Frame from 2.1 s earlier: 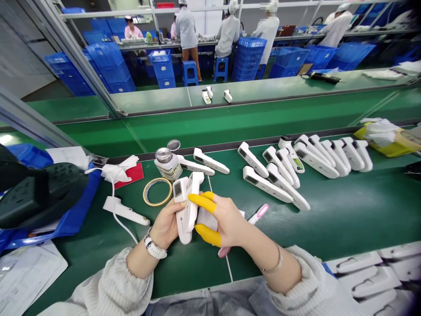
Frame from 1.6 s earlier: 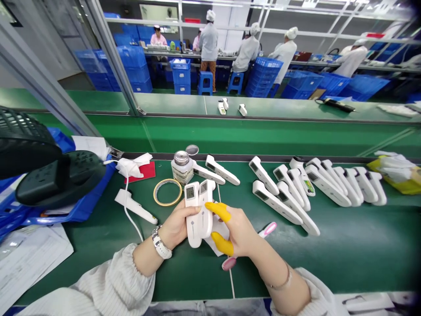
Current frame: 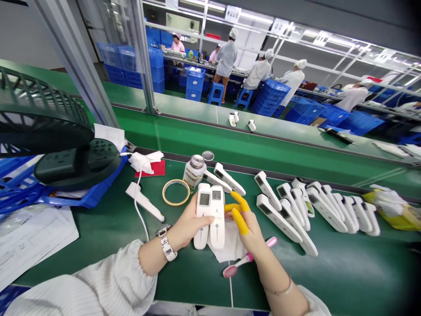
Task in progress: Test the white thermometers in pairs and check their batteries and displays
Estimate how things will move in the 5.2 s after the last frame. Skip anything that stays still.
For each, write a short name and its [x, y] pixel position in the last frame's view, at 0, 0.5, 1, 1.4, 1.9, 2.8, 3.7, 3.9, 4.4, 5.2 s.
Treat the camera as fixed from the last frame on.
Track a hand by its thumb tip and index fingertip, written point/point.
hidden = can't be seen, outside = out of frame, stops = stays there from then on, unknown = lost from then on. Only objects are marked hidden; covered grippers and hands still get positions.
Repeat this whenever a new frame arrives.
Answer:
left hand: [215, 218]/[208, 190] [216, 219]/[209, 193] [211, 213]/[211, 195] [211, 212]/[214, 201] [211, 212]/[214, 204] [212, 213]/[209, 193] stops
right hand: [233, 211]/[223, 216] [229, 212]/[222, 216] [220, 234]/[216, 210] [220, 238]/[216, 209] [220, 237]/[215, 209] [221, 241]/[213, 219] [228, 211]/[224, 220] [228, 212]/[226, 223] [227, 211]/[225, 222] [226, 215]/[222, 223]

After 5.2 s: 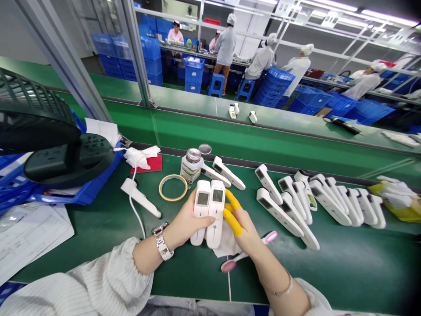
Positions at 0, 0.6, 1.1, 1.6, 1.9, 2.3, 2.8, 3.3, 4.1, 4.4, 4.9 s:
white infrared thermometer: [216, 214] [208, 209] [209, 212] [210, 212] [210, 211] [210, 211] [209, 208] [209, 209] [209, 210] [210, 213] [212, 214]
left hand: [216, 217]/[208, 188] [208, 205]/[206, 194] [208, 207]/[209, 192] [208, 209]/[209, 199] [208, 208]/[210, 199] [208, 207]/[208, 192] [207, 205]/[204, 190] [208, 207]/[208, 192] [207, 207]/[208, 195] [208, 209]/[211, 201] [210, 211]/[210, 193]
right hand: [223, 210]/[220, 218] [217, 233]/[210, 207] [216, 235]/[211, 209] [214, 237]/[210, 208] [213, 235]/[208, 210] [215, 240]/[209, 209] [216, 236]/[206, 216] [216, 236]/[207, 215] [212, 236]/[207, 211] [210, 237]/[208, 213] [227, 240]/[214, 211]

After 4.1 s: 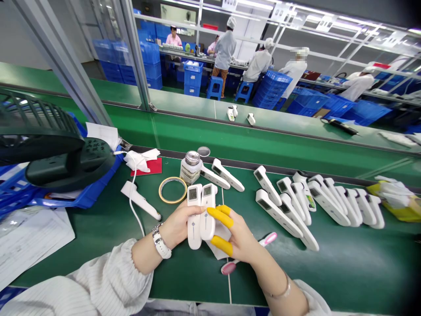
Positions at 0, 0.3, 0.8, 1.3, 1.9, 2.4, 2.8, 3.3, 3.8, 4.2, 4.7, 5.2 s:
white infrared thermometer: [194, 216] [196, 219] [196, 218] [198, 217] [199, 215] [201, 215] [200, 215] [200, 216] [203, 218] stops
white infrared thermometer: [209, 212] [210, 215] [211, 216] [214, 219] [214, 216] [216, 213] [214, 211] [215, 212] [218, 214] [221, 219] stops
left hand: [206, 209]/[207, 197] [208, 211]/[210, 203] [210, 213]/[209, 195] [214, 218]/[207, 193] [215, 217]/[207, 193] [196, 191]/[214, 192] [196, 192]/[213, 192] [195, 192]/[214, 193] [201, 197]/[212, 196] stops
right hand: [211, 238]/[206, 213] [209, 239]/[207, 215] [226, 241]/[213, 213] [235, 221]/[221, 208] [220, 214]/[216, 212] [214, 219]/[215, 201] [214, 223]/[214, 200] [226, 207]/[215, 202] [214, 218]/[215, 201] [227, 207]/[222, 214] [223, 208]/[219, 215] [219, 211]/[213, 206]

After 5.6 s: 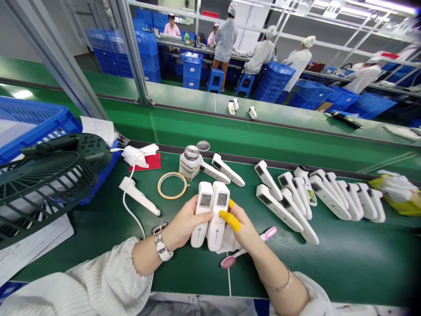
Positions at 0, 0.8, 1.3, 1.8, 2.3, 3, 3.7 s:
white infrared thermometer: [218, 217] [227, 204] [227, 209] [227, 209] [229, 206] [228, 209] [227, 211]
left hand: [216, 212]/[215, 199] [208, 198]/[213, 195] [205, 198]/[205, 189] [203, 196]/[204, 193] [201, 193]/[202, 188] [204, 196]/[202, 188] [202, 196]/[199, 190]
right hand: [218, 210]/[213, 206] [227, 204]/[224, 205] [228, 204]/[219, 203] [229, 202]/[219, 205] [233, 199]/[217, 200] [232, 196]/[215, 197] [228, 198]/[214, 198]

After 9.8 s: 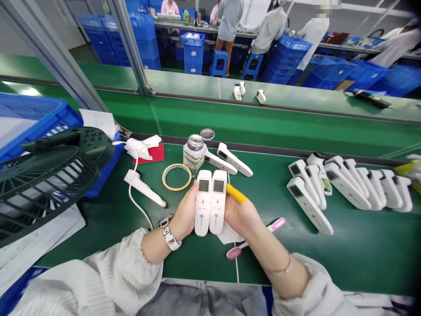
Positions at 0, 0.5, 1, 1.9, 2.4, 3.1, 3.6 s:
left hand: [198, 180]/[211, 178] [198, 179]/[212, 178] [199, 179]/[212, 178] [213, 189]/[212, 179] stops
right hand: [226, 186]/[220, 180] [225, 185]/[218, 182] [225, 186]/[219, 181] [220, 190]/[222, 178] [222, 194]/[221, 179] [219, 190]/[216, 182] [221, 190]/[217, 184]

